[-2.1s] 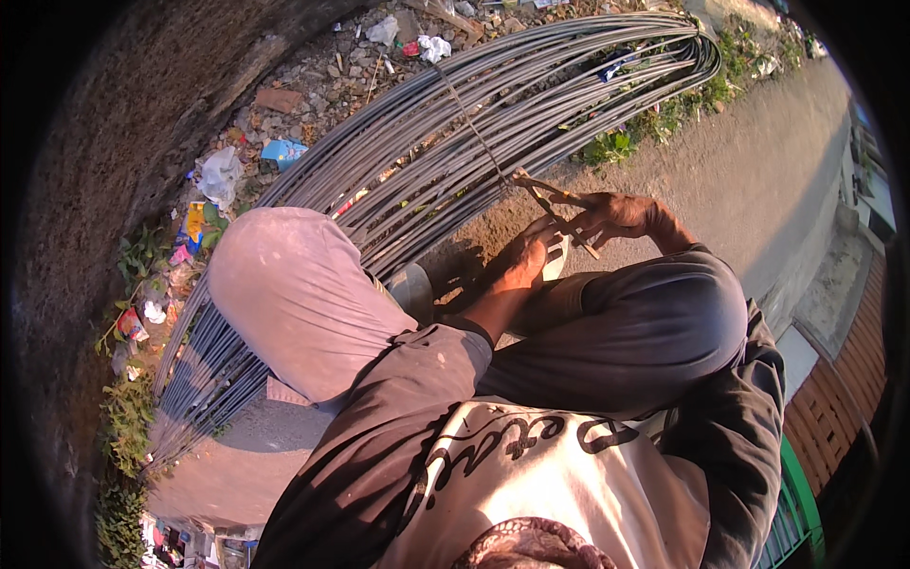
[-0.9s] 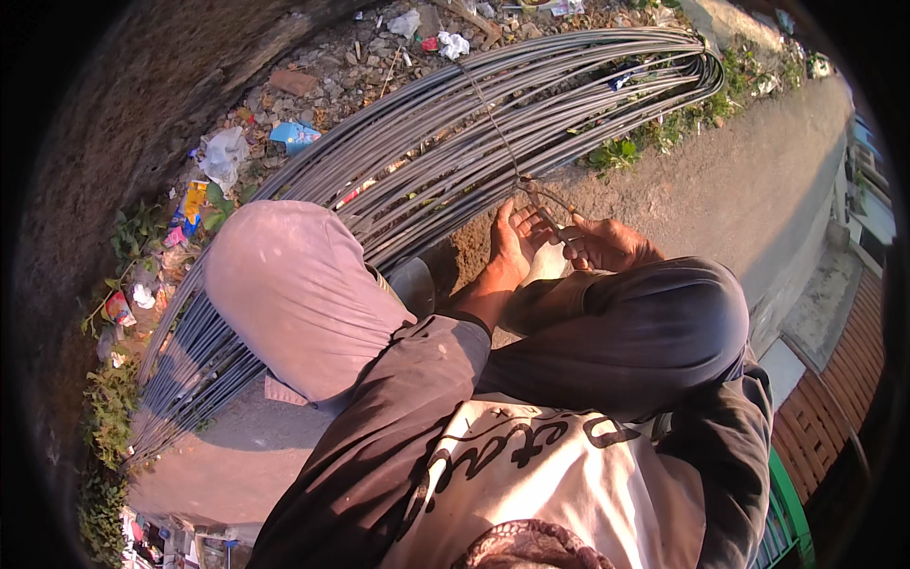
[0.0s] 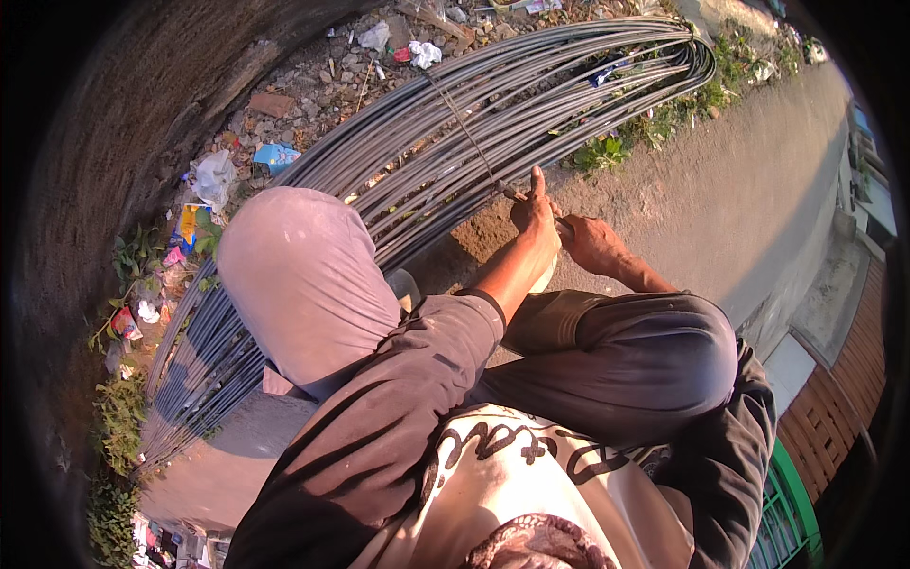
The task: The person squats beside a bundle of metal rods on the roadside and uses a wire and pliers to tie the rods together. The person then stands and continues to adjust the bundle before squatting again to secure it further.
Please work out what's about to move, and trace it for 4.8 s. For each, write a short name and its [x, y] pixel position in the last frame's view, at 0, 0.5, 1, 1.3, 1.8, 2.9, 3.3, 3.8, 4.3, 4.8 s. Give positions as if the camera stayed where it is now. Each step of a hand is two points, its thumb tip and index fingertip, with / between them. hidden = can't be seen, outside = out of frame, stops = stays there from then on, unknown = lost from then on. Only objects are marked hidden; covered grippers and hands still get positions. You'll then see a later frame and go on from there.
rusty metal pliers: [543, 213] [545, 227] [536, 217] [543, 220] [532, 222] [552, 212] [543, 188] [541, 210] [528, 198] [544, 209]
left hand: [531, 171]/[544, 200] [548, 192]/[557, 208] [550, 200]/[557, 222] [547, 191]/[554, 205] [554, 207]/[562, 227] [555, 181]/[558, 195] [549, 171]/[563, 187] [536, 174]/[545, 188] [541, 174]/[558, 202] [541, 178]/[554, 190]
right hand: [565, 240]/[564, 232] [566, 238]/[558, 261] [564, 247]/[559, 259] [565, 234]/[561, 255] [580, 274]/[573, 275] [581, 232]/[578, 252] [578, 215]/[585, 200] [561, 216]/[561, 249] [565, 236]/[570, 242] [575, 231]/[568, 252]

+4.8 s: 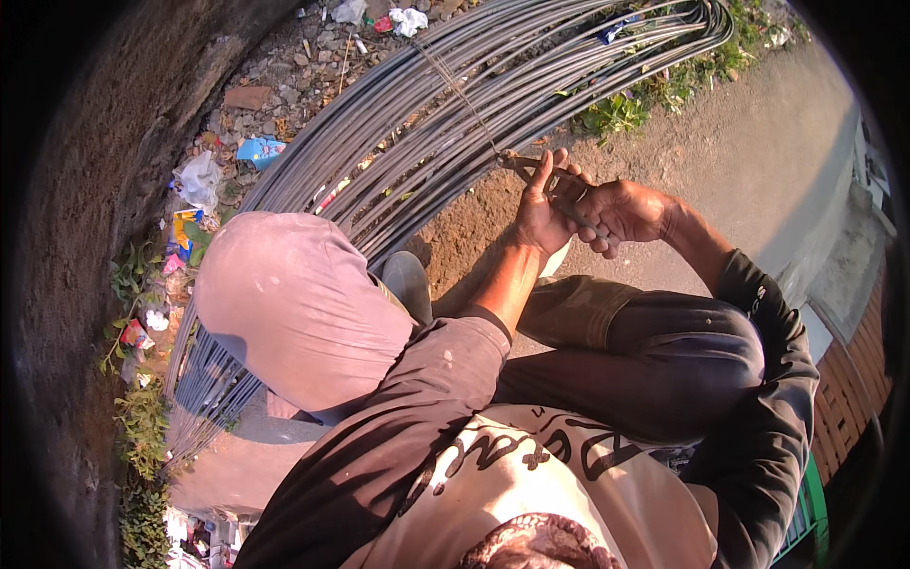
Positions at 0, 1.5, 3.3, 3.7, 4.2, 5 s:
rusty metal pliers: [552, 184] [542, 177] [541, 175] [539, 181] [554, 164] [539, 176]
left hand: [546, 148]/[562, 161] [532, 137]/[542, 158] [529, 144]/[543, 157] [551, 158]/[562, 182] [528, 133]/[545, 146] [521, 145]/[542, 157]
right hand: [588, 209]/[581, 231] [571, 186]/[563, 214] [579, 204]/[582, 190] [588, 223]/[594, 231] [590, 174]/[593, 181] [562, 223]/[570, 235]

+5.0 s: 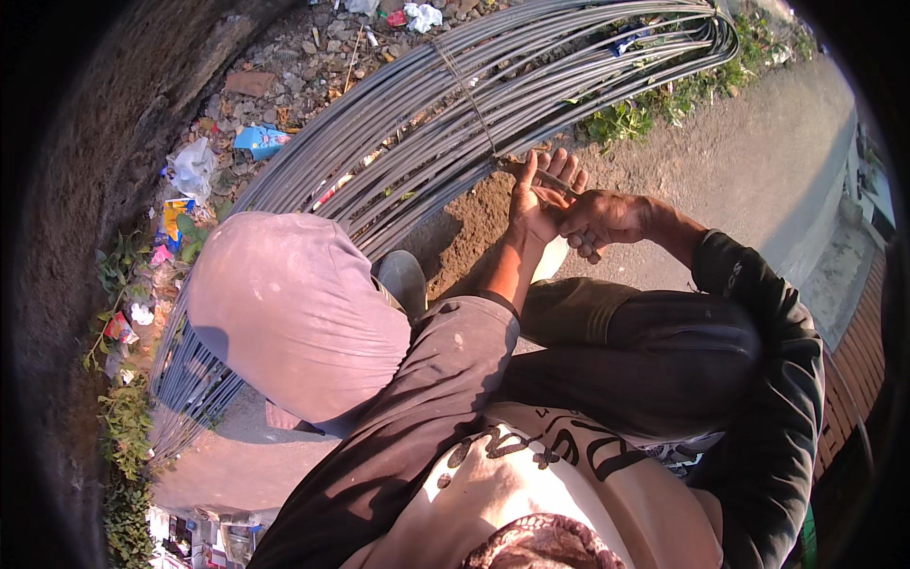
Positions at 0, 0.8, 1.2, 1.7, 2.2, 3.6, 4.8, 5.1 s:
rusty metal pliers: [543, 179] [533, 168] [535, 175] [557, 176] [545, 156] [547, 173] [526, 175] [554, 128]
left hand: [526, 147]/[546, 160] [526, 152]/[539, 158] [527, 141]/[540, 158] [541, 140]/[545, 158] [533, 133]/[551, 140] [550, 145]/[547, 178] [507, 166]/[513, 175] [515, 120]/[529, 145]
right hand: [565, 227]/[573, 239] [586, 190]/[586, 171] [561, 194]/[578, 209] [580, 178]/[593, 195] [592, 157]/[581, 150] [576, 196]/[588, 211] [564, 182]/[551, 182] [574, 169]/[567, 194]

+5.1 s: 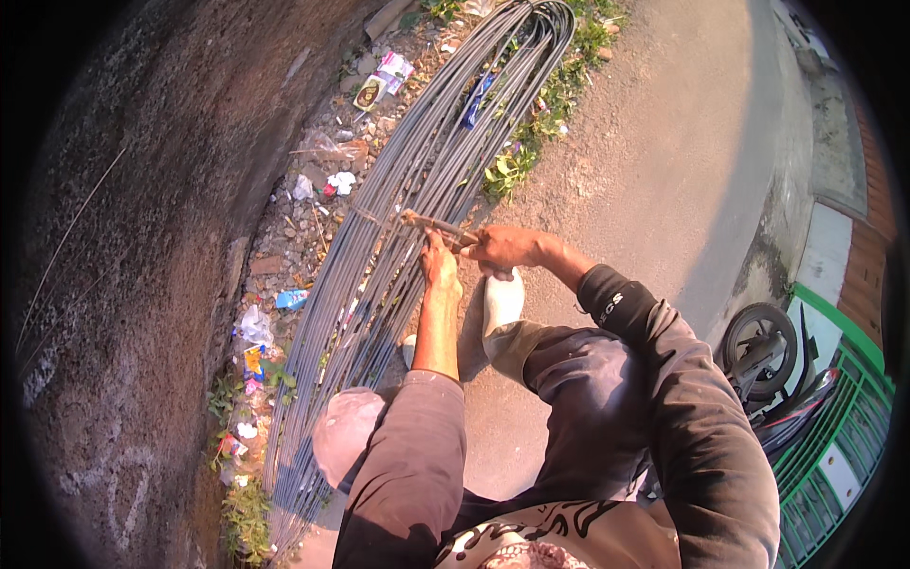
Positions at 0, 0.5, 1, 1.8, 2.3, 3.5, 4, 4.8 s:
rusty metal pliers: [441, 230] [604, 316] [645, 389] [707, 419] [663, 481] hidden outside hidden
bunch of thin wire strands: [64, 242] [64, 242] [64, 242] hidden [114, 239] [348, 358] [486, 408] [462, 399]
left hand: [429, 227]/[451, 234] [494, 362]/[500, 363] unknown
right hand: [463, 251]/[474, 264] [605, 347]/[608, 350] [646, 413]/[645, 414] [693, 453]/[695, 449] [661, 495]/[666, 500] unknown

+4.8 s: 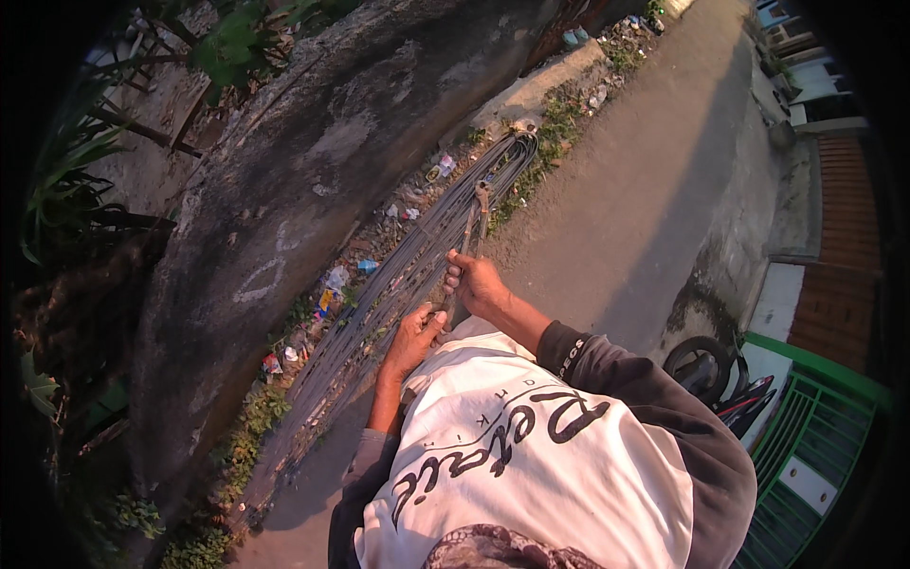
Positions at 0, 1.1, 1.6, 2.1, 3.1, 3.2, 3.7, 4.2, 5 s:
rusty metal pliers: [476, 230] [434, 249] [413, 324] [389, 324] [386, 295] [385, 288] [364, 286] [328, 284] [310, 287]
bunch of thin wire strands: [449, 292] [432, 264] [404, 287] [388, 277] [424, 230] [422, 222] [399, 228] [385, 203] [365, 212]
left hand: [445, 314]/[449, 318] [424, 283]/[440, 310] [419, 310]/[425, 316] [400, 311]/[410, 324] [393, 275]/[404, 277] [384, 268]/[397, 272] [348, 266]/[360, 265] [297, 263]/[311, 261] [287, 265]/[304, 264]
right hand: [452, 253]/[452, 259] [466, 275]/[467, 274] [440, 330]/[433, 311] [415, 271]/[389, 268] [454, 209]/[453, 202] [454, 207]/[452, 193] [434, 227]/[436, 220] [429, 213]/[439, 220] [439, 220]/[430, 201]

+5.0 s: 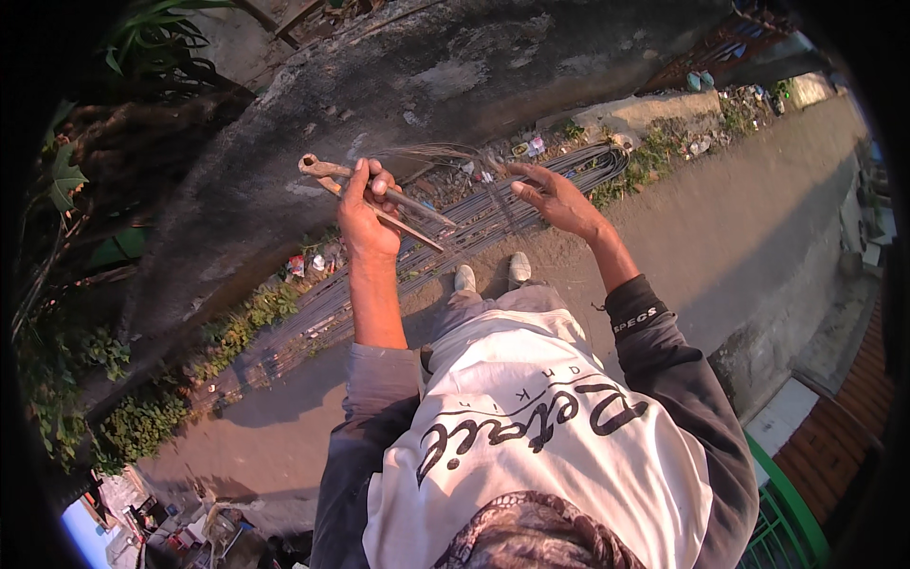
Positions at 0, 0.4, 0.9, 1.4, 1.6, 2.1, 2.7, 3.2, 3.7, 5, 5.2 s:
rusty metal pliers: [370, 195] [380, 187] [367, 201] [463, 193] [515, 219] [639, 256] [675, 218] [700, 175] [685, 150] [662, 204] [675, 221]
bunch of thin wire strands: [448, 151] [427, 157] [408, 190] [519, 187] [582, 220] [652, 271] [687, 254] [714, 212] [710, 172] [719, 155] [715, 133]
left hand: [356, 166]/[373, 171] [380, 153]/[398, 167] [346, 158]/[360, 175] [453, 154]/[484, 177] [534, 193]/[556, 189] [650, 208]/[655, 235] [678, 173]/[679, 198] [707, 153]/[702, 165] [678, 122]/[677, 133] [675, 211]/[665, 218] [688, 229]/[675, 233]
right hand: [515, 184]/[513, 165] [444, 173]/[436, 183] [421, 199]/[409, 227] [542, 210]/[539, 222] [612, 246]/[597, 259] [659, 272]/[643, 297] [691, 279]/[682, 294] [716, 230]/[711, 249] [725, 191]/[720, 206] [741, 175]/[739, 181] [736, 147]/[734, 151]

